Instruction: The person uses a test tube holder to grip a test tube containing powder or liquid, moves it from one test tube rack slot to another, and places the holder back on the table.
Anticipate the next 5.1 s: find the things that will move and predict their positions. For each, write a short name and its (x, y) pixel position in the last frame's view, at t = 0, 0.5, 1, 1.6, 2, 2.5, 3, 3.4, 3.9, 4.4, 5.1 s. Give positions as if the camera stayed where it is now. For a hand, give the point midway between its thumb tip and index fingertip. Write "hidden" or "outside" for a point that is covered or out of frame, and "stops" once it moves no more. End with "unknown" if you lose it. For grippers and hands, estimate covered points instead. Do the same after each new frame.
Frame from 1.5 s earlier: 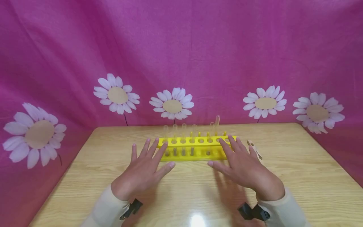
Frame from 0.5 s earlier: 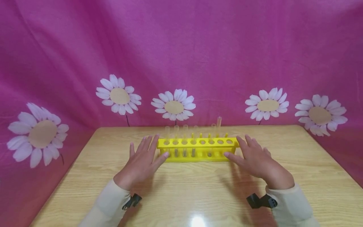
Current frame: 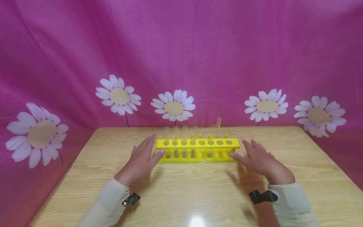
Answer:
wooden test tube holder clamp: (256, 153) (256, 153) (256, 153) (256, 152) (257, 152) (258, 154) (258, 154) (256, 155) (257, 148) (256, 137) (247, 131)
right hand: (236, 146) (242, 149) (250, 152) (256, 161) (259, 161) (260, 161) (261, 163) (262, 163) (262, 158) (260, 147) (252, 137)

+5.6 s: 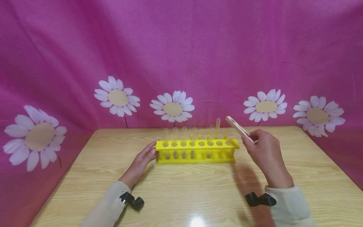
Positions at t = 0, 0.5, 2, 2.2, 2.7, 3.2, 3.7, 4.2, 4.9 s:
wooden test tube holder clamp: (240, 129) (233, 128) (222, 135) (222, 136) (219, 140) (219, 141) (219, 141) (219, 141) (221, 136)
right hand: (245, 136) (238, 136) (228, 143) (228, 144) (227, 146) (227, 148) (227, 148) (227, 147) (228, 144)

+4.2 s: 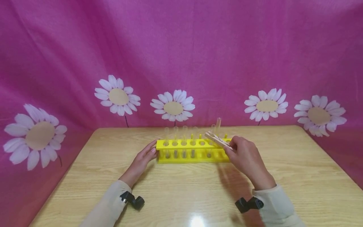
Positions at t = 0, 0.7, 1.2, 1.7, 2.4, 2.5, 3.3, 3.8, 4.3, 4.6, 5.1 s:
wooden test tube holder clamp: (220, 141) (222, 135) (224, 132) (226, 129) (220, 130) (219, 130) (213, 135) (211, 138) (210, 141) stops
glass test tube with powder: (212, 141) (212, 135) (214, 131) (216, 126) (210, 128) (209, 128) (205, 134) (203, 138) (203, 141) stops
right hand: (228, 147) (229, 143) (232, 140) (232, 138) (227, 139) (226, 139) (221, 144) (219, 146) stops

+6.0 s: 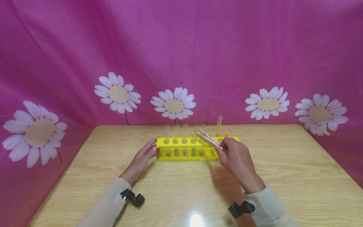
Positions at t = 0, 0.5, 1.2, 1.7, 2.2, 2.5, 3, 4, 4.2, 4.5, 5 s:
wooden test tube holder clamp: (210, 140) (211, 138) (211, 131) (211, 129) (217, 128) (221, 128) (234, 125) (248, 128) (249, 133) (250, 136) (253, 145)
right hand: (219, 147) (219, 145) (219, 142) (219, 140) (225, 137) (229, 137) (238, 131) (252, 132) (253, 136) (252, 143) (256, 155)

